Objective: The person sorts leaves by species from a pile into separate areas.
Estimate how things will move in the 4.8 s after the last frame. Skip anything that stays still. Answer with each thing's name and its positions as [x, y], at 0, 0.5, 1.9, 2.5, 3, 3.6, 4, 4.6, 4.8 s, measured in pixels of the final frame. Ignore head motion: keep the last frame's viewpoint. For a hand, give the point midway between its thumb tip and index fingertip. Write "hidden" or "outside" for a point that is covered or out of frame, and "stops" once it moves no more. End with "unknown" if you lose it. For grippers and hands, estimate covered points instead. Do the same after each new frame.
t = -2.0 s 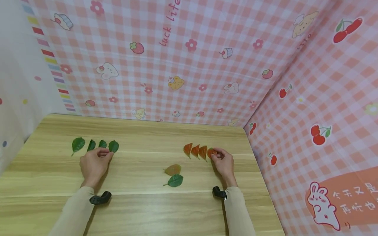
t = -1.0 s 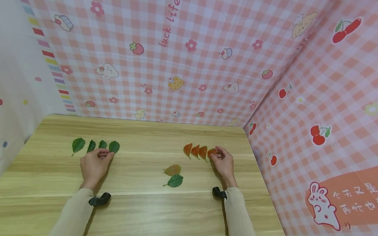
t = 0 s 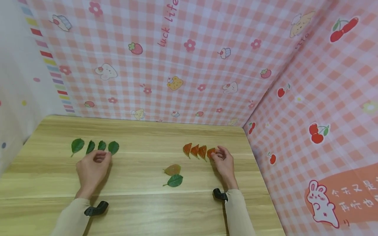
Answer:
orange leaf with pale underside: [173, 170] [173, 170] [173, 170] [173, 170] [172, 170] [173, 169] [178, 165] [181, 157] [181, 157]
left hand: [111, 152] [131, 159] [166, 177] [170, 179] stops
right hand: [213, 148] [214, 150] [181, 162] [177, 164] [177, 166] [178, 164] [182, 159] [187, 156] [186, 156]

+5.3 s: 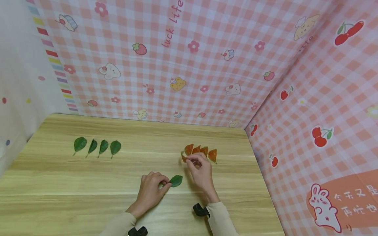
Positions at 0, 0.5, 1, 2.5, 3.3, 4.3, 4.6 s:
orange leaf with pale underside: [185, 157] [185, 163] [185, 163] [187, 158] [198, 156] [221, 155] [226, 154]
right hand: [186, 158] [187, 156] [186, 158] [188, 156] [197, 154] [220, 151] [224, 151]

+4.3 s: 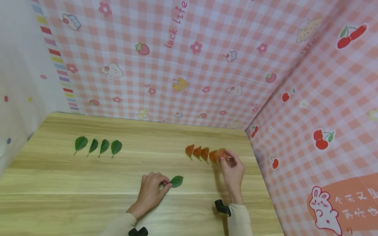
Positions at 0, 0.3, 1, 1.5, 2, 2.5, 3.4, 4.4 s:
green leaf: [177, 181] [177, 181] [177, 181] [177, 181] [177, 181] [177, 181] [175, 180] [159, 166]
left hand: [171, 182] [172, 182] [171, 182] [171, 182] [171, 182] [171, 182] [170, 181] [156, 169]

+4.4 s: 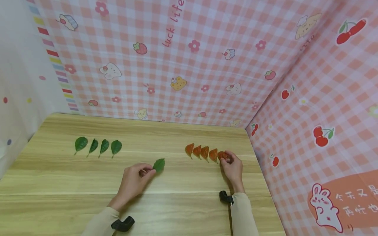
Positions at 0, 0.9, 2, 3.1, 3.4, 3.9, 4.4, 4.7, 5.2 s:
green leaf: [159, 165] [139, 153] [128, 149] stops
left hand: [156, 168] [137, 158] [127, 153] stops

